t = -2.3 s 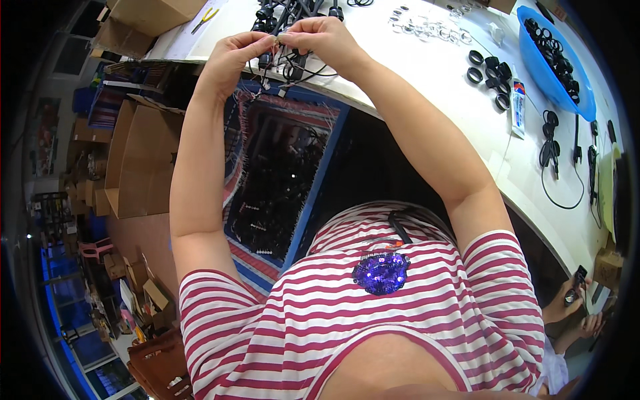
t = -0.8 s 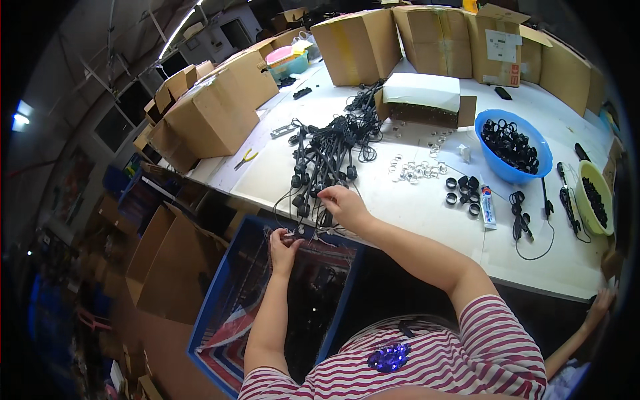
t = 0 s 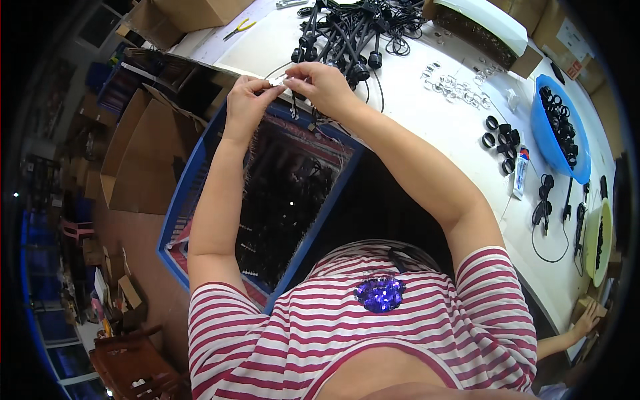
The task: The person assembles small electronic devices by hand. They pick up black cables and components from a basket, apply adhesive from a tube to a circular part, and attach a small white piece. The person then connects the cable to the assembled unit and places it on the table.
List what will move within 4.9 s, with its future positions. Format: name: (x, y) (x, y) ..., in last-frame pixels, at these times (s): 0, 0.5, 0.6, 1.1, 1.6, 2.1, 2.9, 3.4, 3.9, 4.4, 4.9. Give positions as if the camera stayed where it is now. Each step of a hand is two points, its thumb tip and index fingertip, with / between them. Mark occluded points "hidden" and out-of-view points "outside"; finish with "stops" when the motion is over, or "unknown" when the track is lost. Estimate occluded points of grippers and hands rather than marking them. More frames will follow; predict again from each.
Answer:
thin black wire with small white LED board: (279, 82) (287, 77) (285, 75) (282, 98) (288, 81) (292, 79) (289, 81) (289, 74) (289, 71) (292, 77) (289, 78)
left hand: (279, 89)/(272, 87) (282, 90)/(281, 84) (281, 90)/(278, 86) (280, 110)/(279, 107) (285, 87)/(285, 83) (285, 84)/(285, 80) (286, 79)/(282, 73) (283, 75)/(286, 73) (281, 72)/(285, 65) (284, 76)/(290, 72) (287, 79)/(288, 74)
right hand: (288, 83)/(291, 73) (293, 70)/(296, 70) (292, 75)/(296, 71) (287, 89)/(289, 81) (293, 75)/(296, 71) (296, 75)/(298, 76) (294, 76)/(300, 69) (297, 67)/(300, 73) (298, 64)/(298, 72) (296, 71)/(295, 76) (296, 69)/(298, 75)

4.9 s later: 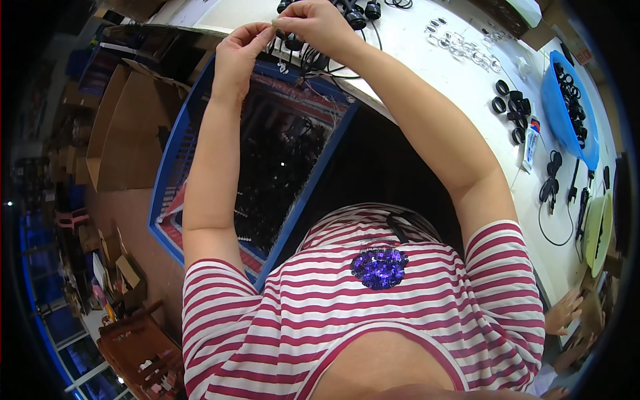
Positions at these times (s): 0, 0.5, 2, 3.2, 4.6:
thin black wire with small white LED board: (274, 29) (283, 19) (278, 32) hidden hidden
left hand: (271, 30)/(272, 25) (264, 70)/(256, 66) (273, 42)/(275, 34) (274, 27)/(253, 6) (372, 1)/(362, 3)
right hand: (281, 18)/(283, 25) (295, 13)/(296, 2) (282, 35)/(288, 29) (301, 13)/outside (443, 101)/(439, 96)

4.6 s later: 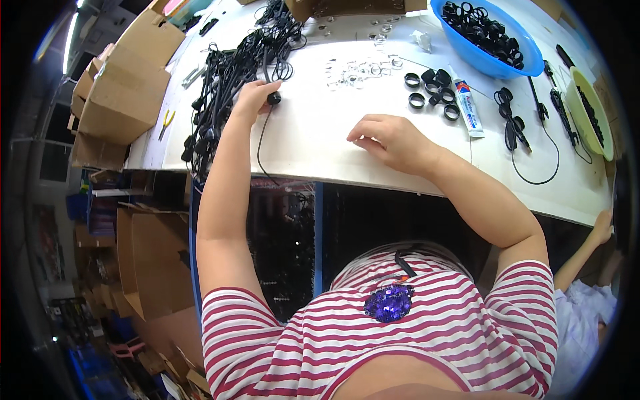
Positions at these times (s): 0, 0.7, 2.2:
black gooseneck lamp with cable: (267, 72) (239, 73) (244, 117)
left hand: (274, 80)/(270, 86) (233, 97)/(236, 96) (225, 115)/(223, 111)
right hand: (363, 140)/(357, 138) (367, 124)/(363, 121) (366, 121)/(360, 118)

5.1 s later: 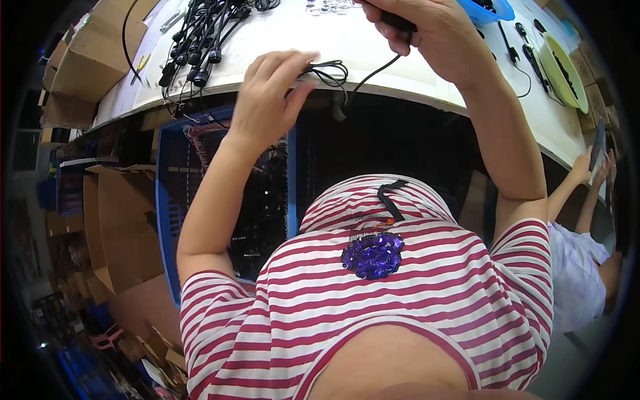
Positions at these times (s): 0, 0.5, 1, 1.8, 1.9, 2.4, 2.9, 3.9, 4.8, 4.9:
black gooseneck lamp with cable: (390, 18) (391, 61) (394, 120) (374, 116) (376, 110) (393, 109) (421, 110) (345, 75) (383, 109) (387, 114)
left hand: (304, 82)/(305, 58) (382, 170)/(387, 160) (338, 112)/(362, 89) (298, 95)/(329, 60) (316, 83)/(335, 44) (397, 113)/(406, 104) (411, 114)/(412, 127) (347, 58)/(348, 33) (404, 121)/(409, 103) (401, 127)/(407, 108)
right hand: outside/(375, 13) (457, 109)/(448, 118) (429, 153)/(430, 154) (404, 152)/(401, 137) (404, 148)/(404, 135) (422, 128)/(422, 86) (426, 122)/(425, 99) (391, 147)/(382, 145) (402, 113)/(400, 103) (396, 117)/(394, 110)

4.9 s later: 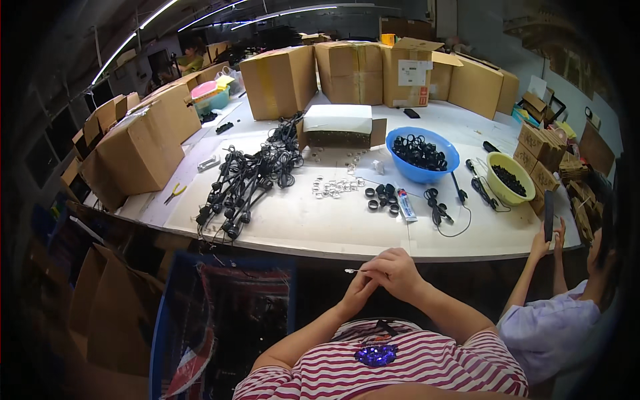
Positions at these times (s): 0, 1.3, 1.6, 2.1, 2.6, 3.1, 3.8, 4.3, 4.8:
black gooseneck lamp with cable: (366, 273) (398, 285) (394, 284) (395, 289) (395, 291) (376, 276) stops
left hand: (377, 280)/(381, 267) (372, 264)/(371, 265) (373, 265)/(372, 274) (373, 275)/(371, 277) (371, 280)/(370, 281) (369, 267)/(371, 271) stops
right hand: (371, 274)/(370, 270) (390, 273)/(388, 278) (391, 279)/(392, 276) (385, 278)/(383, 282) (381, 278)/(381, 283) (384, 270)/(380, 270) (384, 269)/(383, 264) (385, 273)/(383, 267) (381, 273)/(379, 267)

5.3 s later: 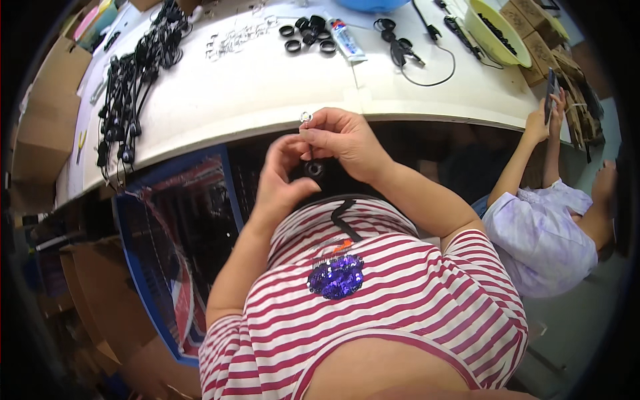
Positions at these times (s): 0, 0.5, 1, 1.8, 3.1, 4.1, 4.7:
white adhesive tube: (346, 41) (346, 41) (344, 48) (306, 127) (301, 136) (313, 168) (314, 172)
black gooseneck lamp with cable: (314, 168) (272, 157) (281, 161) (276, 168) (274, 147) (269, 157) (272, 161)
left hand: (316, 174)/(297, 137) (295, 158)/(286, 152) (305, 161)/(298, 155) (305, 172)/(302, 161) (300, 142)/(295, 134) (303, 156)/(297, 143) (306, 161)/(299, 149)
right hand: (308, 135)/(303, 131) (332, 119)/(321, 112) (343, 35)/(350, 34) (298, 156)/(294, 146) (304, 120)/(312, 126) (299, 146)/(309, 147) (299, 153)/(308, 156)

